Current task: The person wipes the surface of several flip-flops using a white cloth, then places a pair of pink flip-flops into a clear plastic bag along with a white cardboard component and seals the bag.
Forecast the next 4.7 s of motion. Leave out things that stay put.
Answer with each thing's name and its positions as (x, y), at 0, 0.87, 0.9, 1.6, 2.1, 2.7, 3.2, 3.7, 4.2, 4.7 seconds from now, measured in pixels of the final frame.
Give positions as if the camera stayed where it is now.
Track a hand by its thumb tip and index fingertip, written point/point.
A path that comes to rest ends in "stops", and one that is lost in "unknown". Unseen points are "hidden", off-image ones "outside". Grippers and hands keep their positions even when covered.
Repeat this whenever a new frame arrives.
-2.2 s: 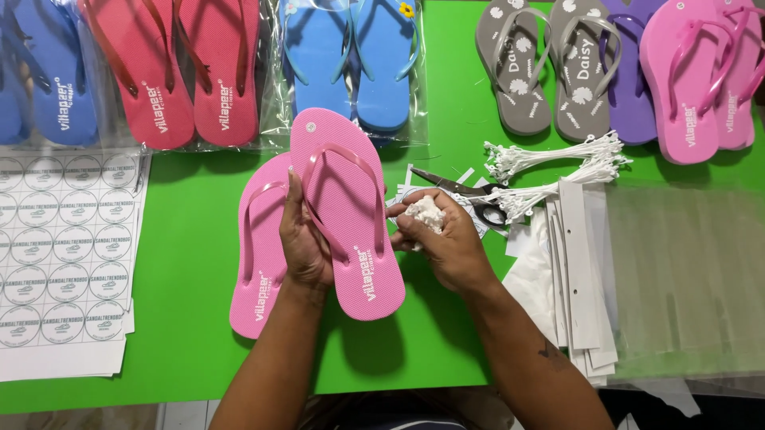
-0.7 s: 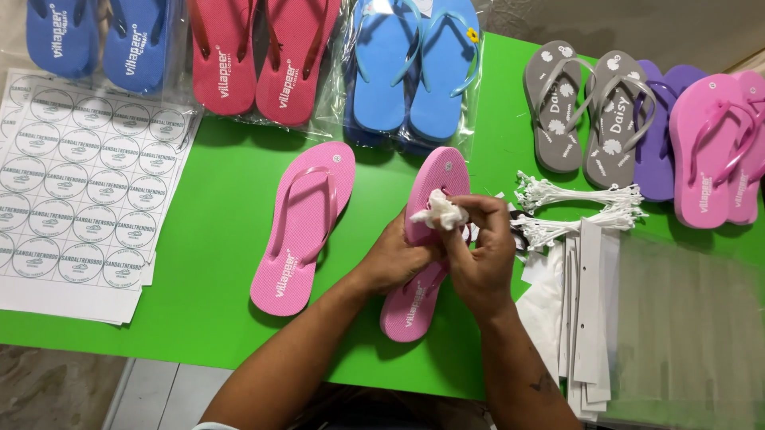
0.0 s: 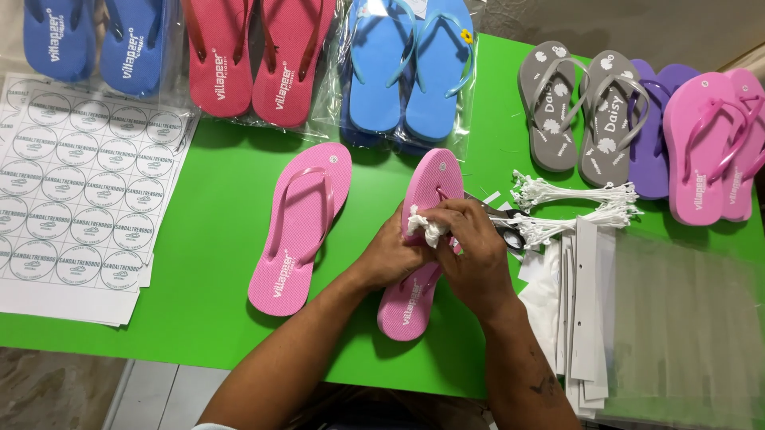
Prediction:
crumpled white cloth: (428, 226) (448, 192) (436, 205) (461, 150) (426, 209) (462, 156) (428, 211) (497, 201) (470, 221) (440, 230)
left hand: (440, 253)/(443, 212) (454, 250)/(439, 213) (457, 251)/(442, 212) (442, 251)/(433, 214) (447, 253)/(441, 208) (444, 254)/(433, 216) (448, 253)/(439, 213) (463, 253)/(441, 211) (453, 267)/(416, 184) (415, 243)/(409, 184)
right hand: (433, 225)/(422, 211) (437, 196)/(448, 182) (426, 210)/(435, 194) (454, 154)/(470, 145) (433, 212)/(431, 199) (452, 162)/(467, 152) (436, 214)/(428, 198) (485, 203)/(492, 200) (461, 224)/(463, 214) (448, 238)/(445, 221)

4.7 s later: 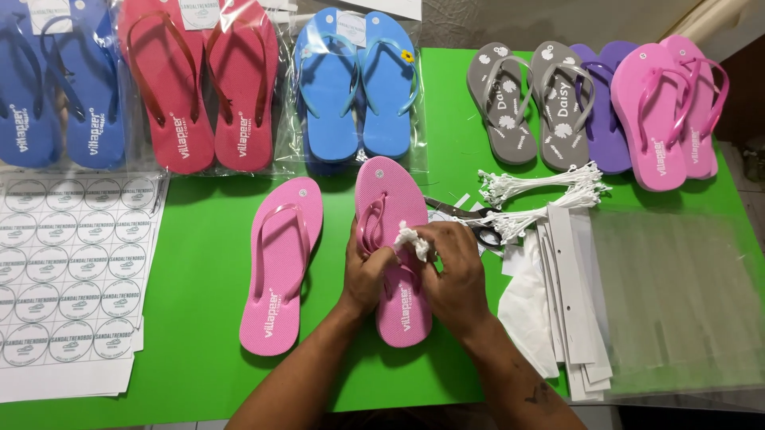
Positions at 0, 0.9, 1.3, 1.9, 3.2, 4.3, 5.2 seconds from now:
pink flip-flop: (397, 251) (390, 246) (391, 246) (390, 245) (391, 243) (389, 242) (376, 226)
crumpled white cloth: (412, 241) (404, 214) (423, 162) (416, 218) (407, 211) (432, 187) (397, 245)
left hand: (394, 257)/(379, 202) (395, 257)/(383, 197) (394, 257)/(383, 201) (387, 254)/(375, 196) (394, 255)/(386, 201) (396, 228)/(381, 196) (352, 212)/(369, 190)
right hand: (422, 247)/(415, 231) (404, 224)/(399, 210) (408, 168)/(424, 162) (402, 225)/(414, 215) (400, 215)/(396, 201) (421, 188)/(434, 181) (392, 251)/(396, 240)

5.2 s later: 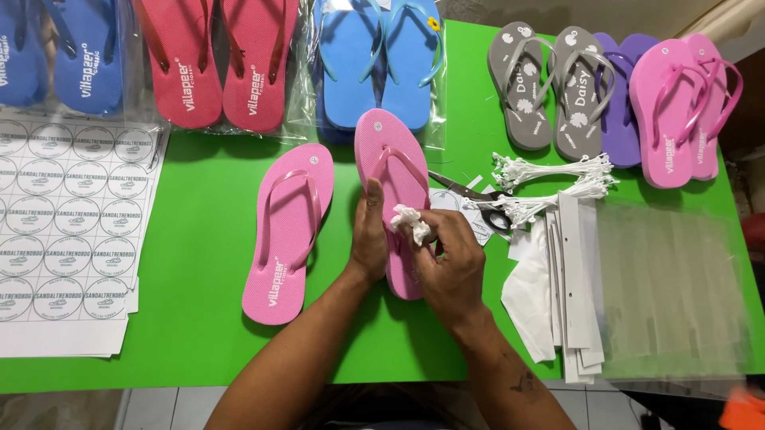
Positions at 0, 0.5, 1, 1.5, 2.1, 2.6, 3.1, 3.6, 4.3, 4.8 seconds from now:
pink flip-flop: (394, 201) (373, 189) (368, 185) (354, 183) (392, 200) (417, 220) (420, 250) (395, 225) (392, 144) (392, 144)
pink flip-flop: (287, 232) (287, 232) (287, 232) (287, 232) (287, 232) (287, 232) (289, 228) (319, 202) (331, 128) (330, 127)
crumpled white cloth: (410, 222) (429, 232) (415, 233) (416, 250) (473, 186) (489, 169) stops
clear plastic bag with white header: (657, 284) (657, 284) (657, 284) (657, 284) (657, 284) (657, 284) (657, 284) (657, 284) (657, 284) (672, 302)
left hand: (374, 183)/(387, 163) (352, 174)/(371, 162) (337, 177)/(389, 170) (323, 177)/(328, 149) (384, 187)/(399, 187) (424, 214)/(407, 194) (330, 261)/(251, 223) (349, 252)/(316, 220) (382, 226)/(347, 195) (401, 290)/(378, 259)
right hand: (410, 227)/(415, 216) (419, 237)/(429, 223) (405, 238)/(416, 227) (407, 256)/(419, 243) (468, 188)/(485, 177) (422, 255)/(431, 236) (434, 279)/(432, 263) (400, 260)/(410, 232) (541, 245)/(575, 227) (587, 275)/(585, 271)

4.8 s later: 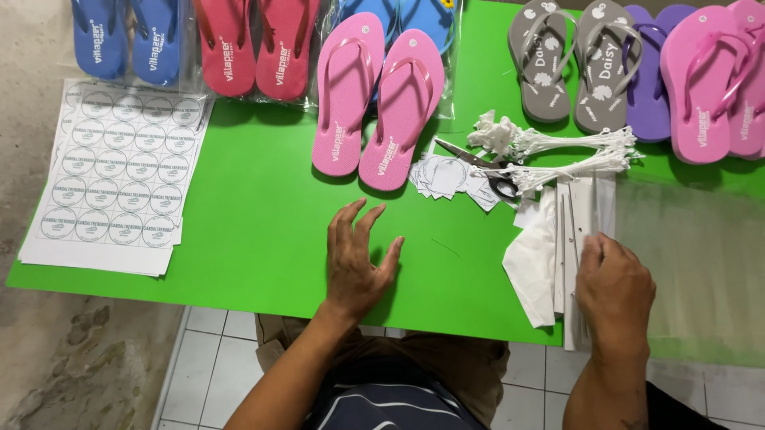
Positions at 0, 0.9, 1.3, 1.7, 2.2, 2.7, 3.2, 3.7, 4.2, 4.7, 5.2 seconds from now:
pink flip-flop: (403, 110) (403, 110) (403, 110) (403, 110) (403, 110) (427, 71) (442, 138) (423, 187) (431, 234) (453, 255) (450, 248)
pink flip-flop: (347, 93) (347, 93) (347, 93) (347, 93) (347, 93) (355, 47) (381, 97) (366, 151) (399, 185) (425, 200) (411, 185)
clear plastic bag with white header: (681, 269) (291, 218) (317, 237) (322, 241) (328, 233) stops
left hand: (399, 239)/(378, 206) (398, 297)/(407, 278) (365, 258)/(337, 213) (305, 227)/(271, 188) (318, 145)/(291, 127) (337, 103)/(321, 96) (377, 169)/(343, 146) (356, 214)/(343, 203) (356, 228)/(359, 225) (372, 229)/(378, 228) (361, 228)/(372, 226)
right hand: (594, 243)/(596, 242) (391, 248)/(378, 239) (410, 245)/(406, 208) (380, 287)/(379, 232) (405, 195)/(421, 166) (407, 123)/(422, 111) (433, 176)/(436, 166) (387, 232)/(402, 215) (491, 191)/(510, 155) (509, 197)/(522, 167) (514, 201)/(538, 167)

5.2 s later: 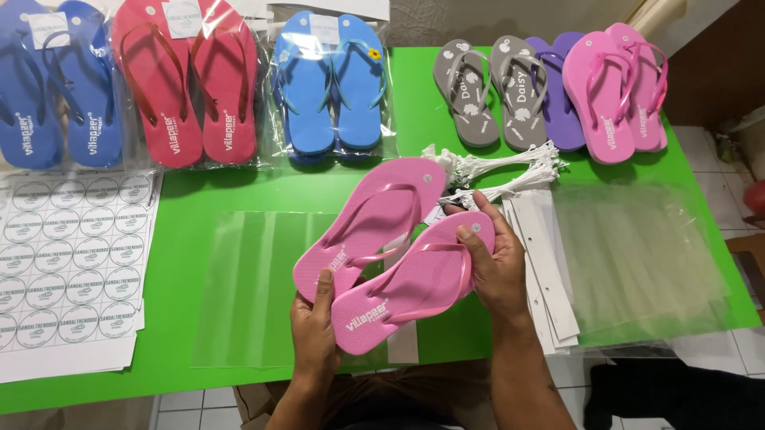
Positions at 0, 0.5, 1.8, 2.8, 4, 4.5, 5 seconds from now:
pink flip-flop: (415, 281) (397, 284) (480, 309) (494, 292) (435, 297) (378, 281) (363, 288)
pink flip-flop: (368, 227) (361, 231) (479, 244) (522, 239) (451, 244) (407, 242) (391, 241)
clear plastic bag with white header: (299, 290) (299, 290) (299, 290) (299, 285) (313, 273) (291, 262) (274, 266)
left hand: (328, 277)/(338, 273) (319, 275)/(331, 274) (424, 256)/(420, 256) (391, 282)/(380, 257) (415, 258)/(402, 223) (400, 261)/(395, 228) (392, 238)/(383, 198)
right hand: (463, 230)/(478, 193) (435, 232)/(442, 194) (535, 285)/(553, 214) (551, 295)/(611, 240) (482, 294)/(525, 226) (431, 289)/(475, 238) (422, 302)/(462, 245)

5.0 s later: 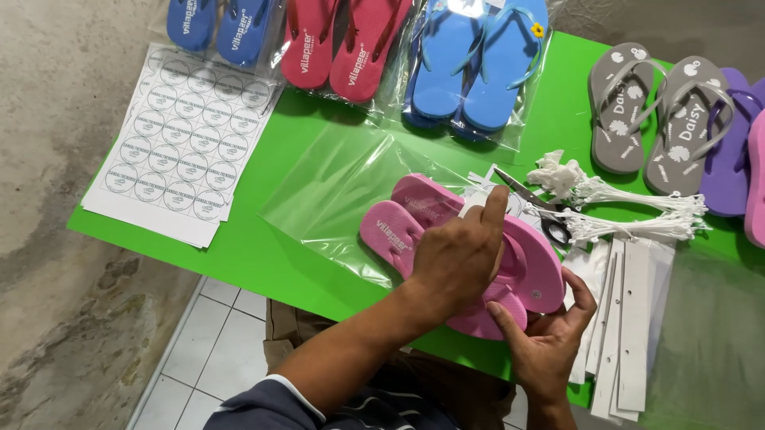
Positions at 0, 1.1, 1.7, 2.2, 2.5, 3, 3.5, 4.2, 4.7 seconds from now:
pink flip-flop: (440, 270) (429, 255) (392, 257) (421, 259) (418, 269) (404, 270) (403, 270) stops
pink flip-flop: (484, 235) (468, 220) (414, 213) (438, 207) (427, 207) (412, 213) (410, 211) stops
clear plastic bag with white header: (377, 215) (400, 229) (403, 241) (440, 245) (438, 247) (425, 248) (418, 246) (413, 241) (415, 240)
left hand: (490, 233)/(498, 189) (462, 315)/(475, 290) (512, 342)/(532, 310) (394, 207)/(399, 186) (390, 220)/(384, 190) (325, 205)/(324, 177) (353, 226)/(351, 194) (342, 210)/(342, 173) (369, 218)/(368, 178)
right hand: (492, 308)/(562, 269) (515, 266)/(518, 255) (459, 221)/(484, 214) (482, 268)/(500, 256) (478, 285)/(486, 267) (488, 288)/(495, 270) (476, 290)/(476, 269) (468, 304)/(479, 266) (454, 271)/(489, 210)

